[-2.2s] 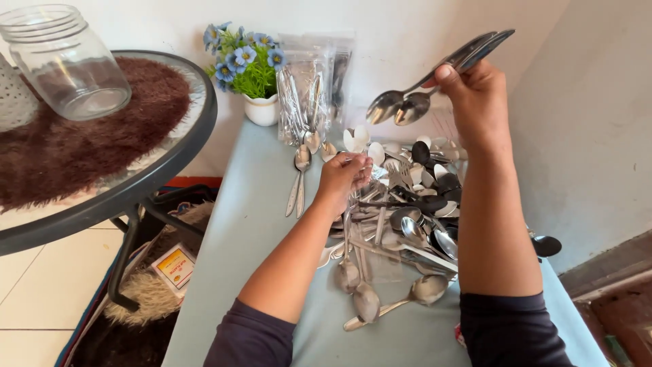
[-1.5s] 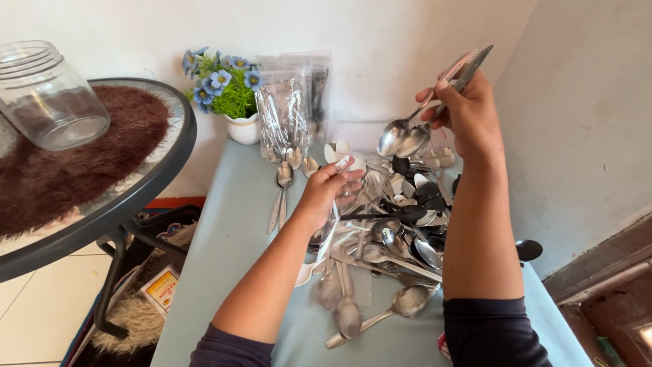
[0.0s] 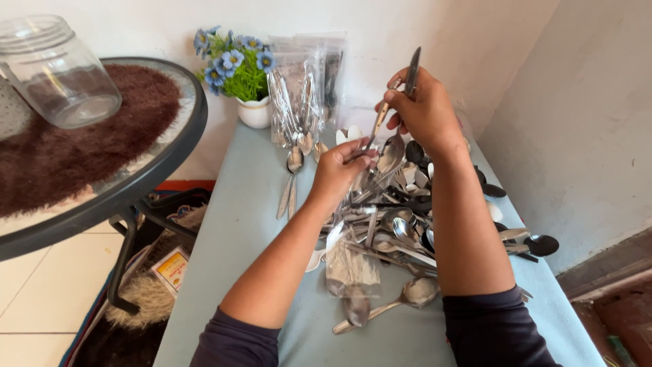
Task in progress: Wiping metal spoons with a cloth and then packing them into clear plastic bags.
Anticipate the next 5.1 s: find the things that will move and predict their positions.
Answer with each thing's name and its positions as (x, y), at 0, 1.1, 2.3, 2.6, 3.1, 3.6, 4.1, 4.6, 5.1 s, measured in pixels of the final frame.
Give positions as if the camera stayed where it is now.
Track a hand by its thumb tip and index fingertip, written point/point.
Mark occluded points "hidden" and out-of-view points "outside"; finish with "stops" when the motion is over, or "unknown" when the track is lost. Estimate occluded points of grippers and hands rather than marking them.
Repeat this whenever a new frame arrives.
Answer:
clear plastic zip bag: (354, 226) (339, 222) (354, 200) (354, 199) (355, 196) (341, 180) (350, 176) (353, 166) (353, 156)
metal spoon: (375, 131) (349, 142) (334, 134) (342, 149) (339, 158) (322, 147) (334, 158) (340, 181) (336, 180)
metal spoon: (401, 117) (402, 99) (372, 145) (371, 154) (366, 165) (353, 160) (363, 170) stops
left hand: (371, 159)/(367, 138) (361, 150)/(361, 136) (345, 134)/(346, 120) (350, 142)/(356, 122) (347, 135)/(353, 119) (326, 123)/(330, 102) (338, 129)/(343, 107) (342, 144)/(331, 104) (334, 133)/(336, 125)
right hand: (390, 93)/(391, 90) (411, 67)/(403, 71) (368, 121)/(366, 127) (368, 132)/(364, 145) (365, 130)/(365, 129) (344, 153)/(336, 151) (358, 152)/(354, 159) (365, 153)/(357, 153) (368, 146)/(360, 140)

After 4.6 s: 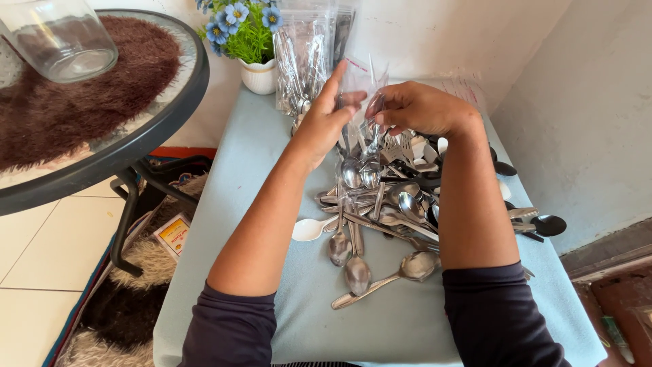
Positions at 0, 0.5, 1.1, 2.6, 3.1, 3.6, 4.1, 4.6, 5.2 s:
clear plastic zip bag: (363, 133) (363, 122) (370, 106) (376, 64) (393, 101) (388, 116) (378, 102) (372, 103) (368, 111)
metal spoon: (347, 148) (344, 146) (350, 156) (355, 80) (372, 110) (367, 130) (351, 115) (341, 113) (344, 123)
metal spoon: (374, 145) (371, 142) (371, 144) (365, 90) (379, 122) (375, 130) (359, 117) (349, 114) (352, 125)
left hand: (353, 108)/(343, 64) (344, 96)/(347, 87) (365, 107)/(348, 73) (344, 130)/(341, 107) (335, 146)/(348, 126) (338, 147)/(341, 133) (323, 131)/(315, 121) (312, 119)/(309, 113) (318, 125)/(314, 118)
right hand: (376, 119)/(367, 120) (380, 111)/(372, 104) (379, 99)/(384, 99) (459, 29)/outside (443, 67)/(446, 67) (429, 73)/(433, 78) (447, 68)/(447, 65) (438, 78)/(442, 71) (424, 80)/(431, 85)

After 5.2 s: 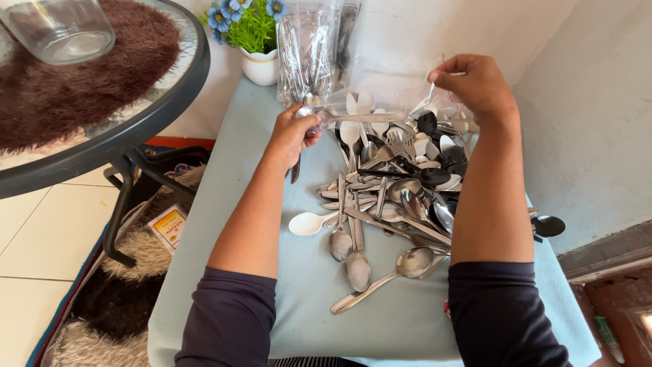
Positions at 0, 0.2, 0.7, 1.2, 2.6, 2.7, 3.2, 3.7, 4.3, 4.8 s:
clear plastic zip bag: (372, 105) (372, 108) (369, 115) (367, 113) (382, 89) (377, 89) (346, 96) (359, 90) (355, 97) (346, 102)
metal spoon: (346, 117) (347, 117) (349, 119) (352, 113) (377, 82) (367, 84) (343, 96) (351, 84) (347, 94) (343, 97)
metal spoon: (354, 119) (355, 119) (357, 121) (359, 116) (369, 102) (369, 100) (346, 102) (356, 98) (351, 109) (343, 108)
left hand: (320, 118)/(316, 111) (319, 117)/(314, 110) (322, 118)/(318, 114) (324, 119)/(321, 110) (333, 113)/(334, 107) (331, 108)/(335, 105) (298, 90)/(299, 91) (312, 100)/(311, 99) (303, 92)/(312, 100) (296, 99)/(302, 97)
right hand: (430, 75)/(437, 80) (425, 96)/(418, 99) (402, 107)/(403, 109) (399, 115)/(401, 114) (425, 59)/(419, 61) (417, 59)/(411, 62) (377, 90)/(378, 99) (398, 73)/(393, 83) (382, 77)/(382, 93) (380, 112)/(382, 115)

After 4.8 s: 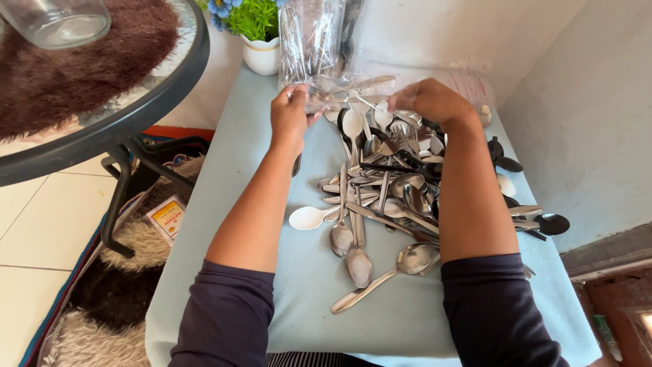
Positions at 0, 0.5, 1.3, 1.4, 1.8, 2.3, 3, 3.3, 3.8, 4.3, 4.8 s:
clear plastic zip bag: (351, 94) (352, 92) (372, 95) (371, 96) (376, 102) (370, 108) (347, 63) (365, 61) (412, 86) (407, 113) (392, 121)
metal spoon: (348, 88) (352, 88) (367, 98) (366, 99) (366, 108) (363, 105) (343, 73) (354, 70) (385, 103) (388, 115) (386, 118)
metal spoon: (348, 100) (354, 95) (369, 103) (368, 103) (371, 112) (368, 111) (350, 79) (367, 75) (390, 111) (393, 126) (390, 128)
left hand: (300, 90)/(306, 87) (303, 89)/(309, 85) (338, 105)/(329, 94) (339, 107)/(334, 93) (341, 108)/(344, 105) (341, 109)/(342, 97) (345, 110)/(334, 98) (352, 112)/(352, 103) (361, 132)/(368, 124) (358, 139)/(365, 131) (357, 135)/(357, 124)
right hand: (387, 104)/(388, 108) (388, 80)/(383, 91) (412, 86)/(406, 100) (411, 95)/(407, 108) (409, 82)/(402, 95) (400, 87)/(409, 117) (476, 19)/(484, 8) (424, 35)/(438, 2) (474, 29)/(507, 10) (479, 87)/(456, 85) (426, 106)/(415, 101)

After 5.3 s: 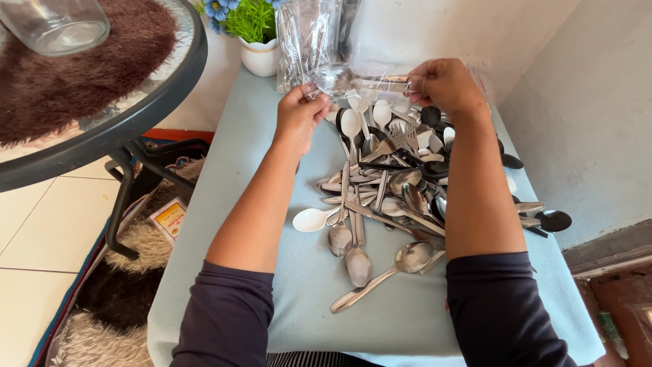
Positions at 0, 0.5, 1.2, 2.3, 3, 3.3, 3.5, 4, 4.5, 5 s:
clear plastic zip bag: (365, 85) (364, 81) (349, 84) (347, 92) (348, 105) (349, 101) (355, 99) (347, 69) (380, 61) (372, 75)
metal spoon: (362, 79) (361, 76) (339, 76) (327, 84) (336, 95) (330, 93) (337, 95) (316, 84) (363, 72) (364, 91)
metal spoon: (367, 85) (361, 82) (364, 90) (349, 100) (356, 114) (355, 110) (360, 107) (344, 79) (391, 66) (384, 83)
left hand: (326, 96)/(319, 94) (309, 77)/(316, 80) (324, 91)/(324, 89) (311, 86)/(323, 88) (316, 89)/(324, 92) (317, 91)/(323, 95) (320, 93)/(325, 96) (295, 92)/(301, 93) (348, 98)/(347, 97) (375, 110)/(370, 95)
right hand: (413, 80)/(409, 83) (412, 71)/(413, 70) (395, 72)/(394, 75) (399, 100)/(397, 94) (387, 114)/(386, 114) (383, 97)/(375, 107) (388, 98)/(385, 88) (423, 70)/(415, 64) (384, 62)/(383, 71) (371, 83)/(372, 91)

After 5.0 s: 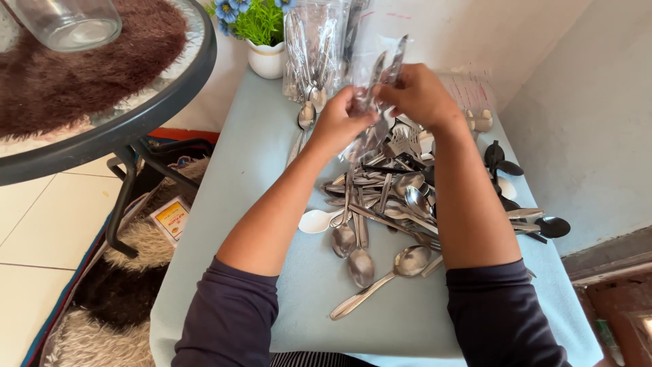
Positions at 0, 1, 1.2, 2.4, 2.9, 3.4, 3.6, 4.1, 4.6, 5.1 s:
clear plastic zip bag: (377, 82) (356, 79) (351, 89) (349, 85) (340, 83) (345, 114) (344, 116) (349, 118) (354, 126) (368, 113)
metal spoon: (369, 97) (339, 109) (336, 124) (333, 123) (329, 123) (333, 122) (333, 123) (341, 122) (351, 123) (365, 111)
metal spoon: (388, 90) (359, 109) (351, 122) (354, 123) (354, 119) (357, 118) (358, 120) (363, 125) (367, 135) (377, 126)
left hand: (379, 116)/(374, 101) (352, 94)/(353, 93) (350, 92)/(352, 86) (329, 75)/(347, 75) (307, 76)/(312, 77) (325, 73)/(332, 72) (325, 74)/(327, 77) (349, 96)/(352, 103) (364, 124)/(361, 115) (349, 152)/(350, 127)
right hand: (375, 90)/(376, 98) (353, 122)/(350, 115) (348, 116)/(345, 107) (365, 87)/(369, 87) (370, 72)/(369, 69) (366, 85)/(366, 81) (367, 86)/(373, 87) (369, 90)/(377, 76) (358, 90)/(366, 89) (393, 67)/(403, 83)

